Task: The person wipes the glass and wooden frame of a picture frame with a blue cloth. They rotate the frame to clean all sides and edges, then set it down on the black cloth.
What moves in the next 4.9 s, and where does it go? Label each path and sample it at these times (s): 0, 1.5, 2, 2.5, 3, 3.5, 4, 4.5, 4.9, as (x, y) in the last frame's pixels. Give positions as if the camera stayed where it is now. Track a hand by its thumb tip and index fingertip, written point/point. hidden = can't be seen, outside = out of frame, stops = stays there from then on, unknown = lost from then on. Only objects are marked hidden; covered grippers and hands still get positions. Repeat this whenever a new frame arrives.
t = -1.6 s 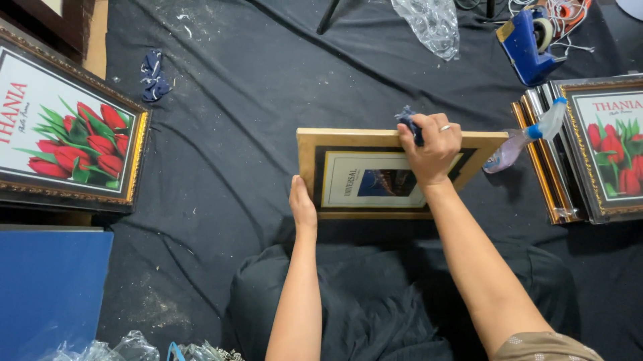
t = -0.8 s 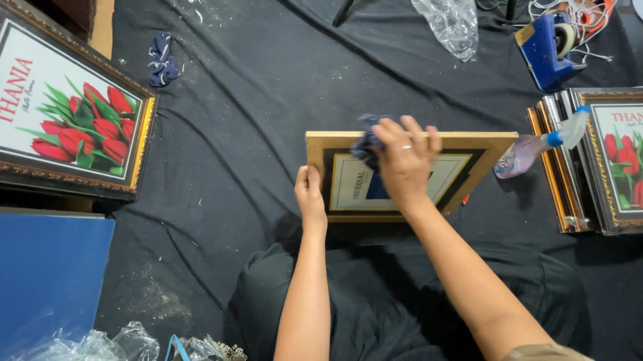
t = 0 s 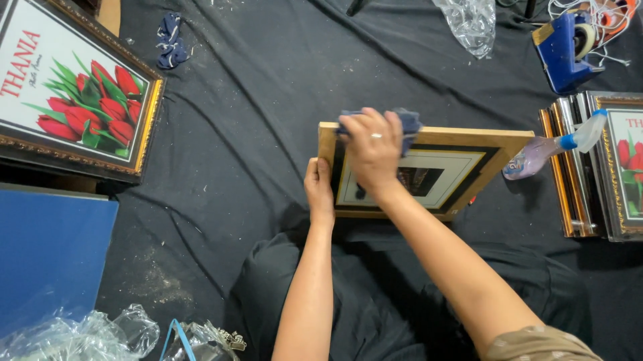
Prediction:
blue wiping cloth: (387, 125) (417, 128) (469, 127) (352, 122) (353, 126) (457, 124) (392, 126) (446, 125) (363, 127)
left hand: (319, 159)/(329, 173) (320, 153)/(323, 145) (318, 151)/(316, 144) (323, 146)/(323, 137) (322, 150)/(317, 144) stops
right hand: (341, 132)/(343, 116) (401, 139)/(393, 122) (462, 141)/(457, 125) (330, 145)/(321, 127) (347, 146)/(329, 133) (446, 137)/(442, 124) (388, 141)/(376, 128) (425, 133)/(421, 124) (351, 140)/(339, 126)

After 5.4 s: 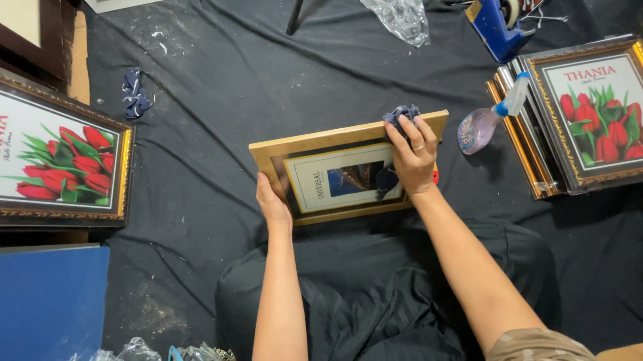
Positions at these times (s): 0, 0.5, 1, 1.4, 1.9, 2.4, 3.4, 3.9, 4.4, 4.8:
blue wiping cloth: (402, 118) (412, 118) (365, 113) (275, 134) (440, 109) (418, 195) (403, 159) (424, 136) (419, 141) (421, 153)
left hand: (261, 167)/(261, 161) (262, 165)/(262, 160) (260, 168)/(260, 163) (259, 165)/(262, 159) (259, 178)/(265, 164) (256, 175)/(257, 171) (381, 119)/(366, 116) stops
right hand: (396, 133)/(386, 125) (408, 135)/(396, 127) (358, 132)/(346, 120) (275, 155)/(254, 144) (451, 116)/(454, 99) (422, 160)/(425, 154) (413, 161)/(425, 145) (445, 130)/(439, 124) (431, 122)/(433, 107) (416, 162)/(430, 147)

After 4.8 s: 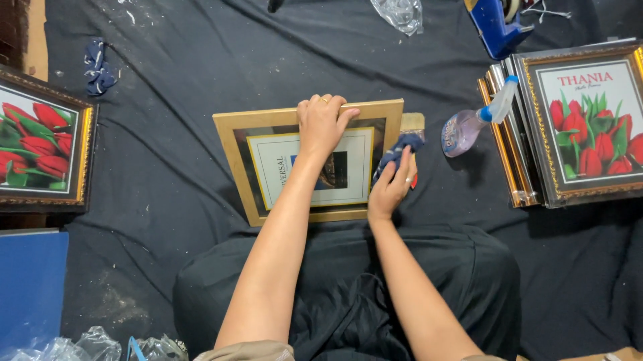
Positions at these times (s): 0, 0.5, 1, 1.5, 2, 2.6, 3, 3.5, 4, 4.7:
light wooden picture frame: (313, 166) (312, 167) (309, 168) (309, 165) (304, 160) (308, 162) (308, 167) (302, 165) (299, 162) (281, 151)
blue wiping cloth: (398, 154) (388, 169) (387, 177) (390, 159) (385, 113) (382, 126) (378, 132) (385, 134) (378, 93) (371, 173)
left hand: (358, 111)/(345, 107) (356, 110)/(343, 106) (355, 112)/(342, 107) (352, 108)/(338, 104) (345, 103)/(331, 99) (348, 103)/(336, 100) (347, 109)/(336, 106) (339, 106)/(327, 104) (337, 102)/(324, 101) (293, 81)/(286, 88)
right hand: (392, 163)/(407, 148) (399, 162)/(402, 151) (386, 175)/(400, 164) (384, 159)/(397, 148) (378, 109)/(393, 97) (402, 93)/(398, 84) (390, 133)/(391, 119) (377, 141)/(389, 128) (384, 100)/(383, 92) (391, 167)/(389, 165)

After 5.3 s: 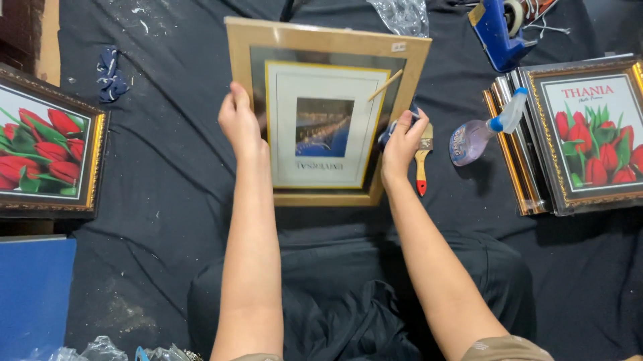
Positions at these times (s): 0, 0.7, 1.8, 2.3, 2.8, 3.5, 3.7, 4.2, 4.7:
light wooden picture frame: (323, 120) (353, 151) (350, 173) stops
blue wiping cloth: (394, 128) (370, 81) (350, 110) (319, 111) (274, 114) (278, 113) (371, 110) (304, 116) (310, 115)
left hand: (232, 84)/(244, 108) (288, 192)/(284, 194) (274, 169)/(279, 167) (273, 170)/(280, 170) (272, 168)/(283, 174) (271, 166)/(282, 178) stops
right hand: (411, 114)/(414, 111) (364, 86)/(370, 77) (355, 110)/(357, 100) (293, 128)/(282, 118) (266, 130)/(254, 115) (278, 133)/(261, 123) (370, 124)/(356, 112) (304, 135)/(290, 131) (303, 135)/(286, 125)

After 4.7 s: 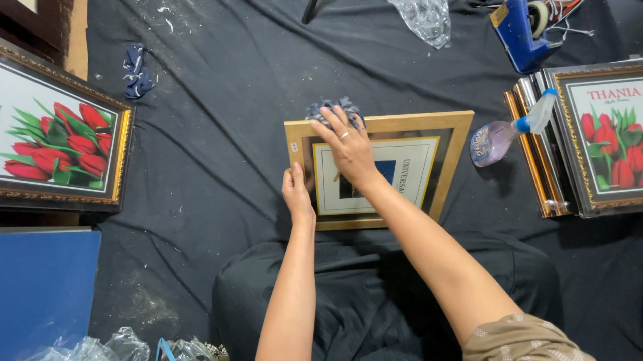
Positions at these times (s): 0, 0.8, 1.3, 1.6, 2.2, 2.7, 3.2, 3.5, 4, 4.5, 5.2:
light wooden picture frame: (374, 174) (377, 175) (377, 176) (376, 175) (376, 175) (372, 175) (373, 175) (373, 175) (352, 157) (345, 153) (366, 160)
blue wiping cloth: (336, 112) (338, 110) (343, 112) (348, 112) (354, 110) (452, 111) (471, 105) (455, 164) (435, 111) (435, 129) (382, 82)
left hand: (297, 162)/(303, 177) (298, 166)/(306, 179) (298, 166)/(307, 177) (298, 167)/(306, 178) (298, 166)/(306, 177) (297, 166)/(304, 178) (298, 166)/(305, 180) (297, 165)/(304, 178) (272, 157)/(273, 158) (277, 176)/(273, 180) (324, 199)/(321, 208)
right hand: (328, 133)/(312, 122) (327, 128)/(311, 117) (324, 128)/(310, 120) (340, 130)/(321, 125) (348, 128)/(336, 114) (452, 126)/(450, 107) (480, 124)/(479, 101) (454, 164)/(469, 154) (449, 100)/(452, 91) (429, 117)/(434, 114) (368, 85)/(377, 81)

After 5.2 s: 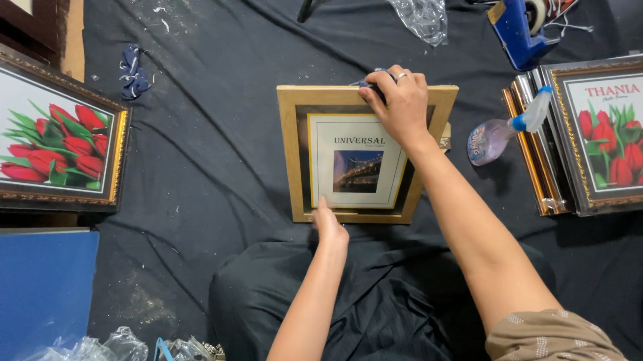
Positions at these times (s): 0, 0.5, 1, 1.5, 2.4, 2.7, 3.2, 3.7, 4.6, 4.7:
blue wiping cloth: (376, 82) (337, 83) (344, 87) (370, 85) (314, 91) (355, 93) (344, 91) (351, 93) (447, 93) (427, 134)
left hand: (320, 199)/(317, 208) (287, 143)/(301, 150) (289, 147)/(302, 155) (287, 150)/(298, 157) (285, 154)/(300, 163) (289, 153)/(299, 156) (288, 154)/(300, 160) (289, 153)/(301, 159) (286, 154)/(297, 160) (285, 154)/(296, 160)
right hand: (362, 85)/(370, 80) (333, 94)/(327, 76) (344, 102)/(346, 84) (366, 103)/(365, 90) (291, 105)/(286, 89) (351, 107)/(344, 95) (347, 111)/(330, 102) (338, 102)/(326, 90) (434, 126)/(447, 105) (421, 155)/(433, 137)

